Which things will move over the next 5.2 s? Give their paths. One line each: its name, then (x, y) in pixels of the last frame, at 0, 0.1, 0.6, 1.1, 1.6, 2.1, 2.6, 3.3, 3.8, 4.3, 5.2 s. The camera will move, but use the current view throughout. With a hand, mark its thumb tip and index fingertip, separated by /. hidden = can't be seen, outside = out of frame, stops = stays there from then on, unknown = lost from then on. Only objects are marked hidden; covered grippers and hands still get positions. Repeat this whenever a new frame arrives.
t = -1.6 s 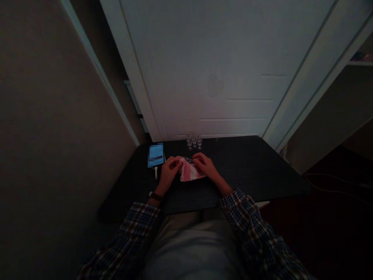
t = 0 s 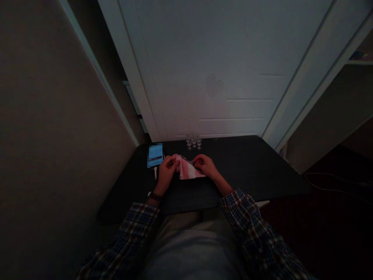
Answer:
right hand: (196, 166)/(194, 162) (195, 166)/(194, 162) (196, 168)/(191, 165) (200, 164)/(194, 164) (202, 160)/(196, 161) (216, 156)/(212, 153) (192, 169)/(188, 162) (195, 160)/(192, 159) (193, 162)/(194, 160) (192, 163)/(193, 161) (193, 162)/(193, 163)

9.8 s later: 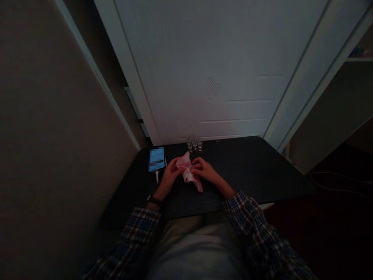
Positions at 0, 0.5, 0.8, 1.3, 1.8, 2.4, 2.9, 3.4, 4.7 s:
pink and white striped cloth: (188, 170) (188, 174) (190, 178) (190, 179) (192, 175) (192, 180) (192, 183) stops
left hand: (184, 169)/(182, 158) (185, 168)/(184, 160) (190, 172)/(189, 164) (190, 172)/(191, 171) (189, 171)/(189, 162) (188, 170)/(190, 166) (188, 172)/(191, 173) (189, 173)/(190, 173) (186, 168)/(188, 167)
right hand: (192, 172)/(193, 165) (194, 165)/(195, 164) (195, 163)/(196, 162) (192, 169)/(191, 166) (197, 162)/(198, 160) (195, 165)/(197, 165) (196, 163)/(198, 163) (195, 164)/(198, 164) (194, 166)/(196, 167)

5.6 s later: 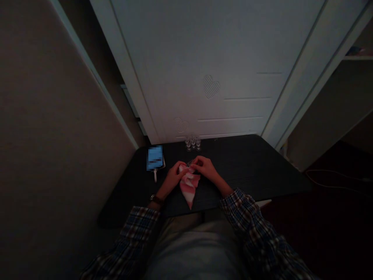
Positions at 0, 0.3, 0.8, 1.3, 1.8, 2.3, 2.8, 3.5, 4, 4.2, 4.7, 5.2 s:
right hand: (191, 166)/(194, 167) (193, 164)/(195, 165) (194, 162)/(196, 163) (193, 163)/(196, 164) (192, 164)/(194, 157) (192, 164)/(192, 162) (191, 165)/(194, 165) (191, 166)/(193, 162) (189, 175)/(184, 164) (189, 177)/(184, 167) (191, 168)/(190, 163) (191, 166)/(192, 160)

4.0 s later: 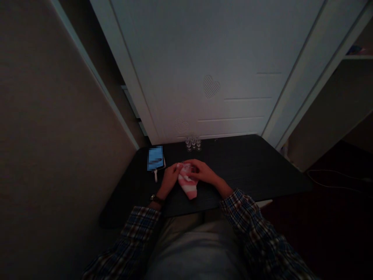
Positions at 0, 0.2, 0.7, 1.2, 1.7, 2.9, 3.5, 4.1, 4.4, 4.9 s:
left hand: (182, 166)/(184, 167) (182, 166)/(185, 166) (187, 169)/(189, 164) (185, 167)/(184, 167) (184, 166)/(184, 164) (186, 169)/(186, 159) (184, 169)/(182, 162) (182, 166)/(179, 163) (183, 166)/(184, 164) (186, 169)/(184, 170)
right hand: (189, 175)/(184, 164) (189, 177)/(184, 167) (190, 168)/(190, 163) (190, 166)/(192, 160) (193, 163)/(194, 169) (193, 163)/(193, 160) (196, 159)/(194, 160) (190, 169)/(190, 165) stops

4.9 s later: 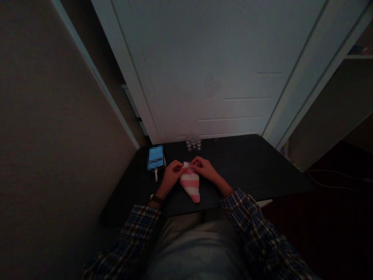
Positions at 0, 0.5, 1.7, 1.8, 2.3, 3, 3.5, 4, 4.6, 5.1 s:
pink and white striped cloth: (190, 181) (189, 176) (189, 177) (189, 177) (189, 176) stops
left hand: (186, 168)/(185, 169) (180, 164)/(182, 162) stops
right hand: (190, 167)/(192, 166) (192, 164)/(192, 161) (191, 168)/(191, 167) (191, 168)/(191, 166) (192, 166)/(193, 158) (192, 163)/(191, 164) (193, 164)/(193, 161) (192, 165)/(192, 157) (195, 160)/(193, 166) (194, 162)/(194, 163)

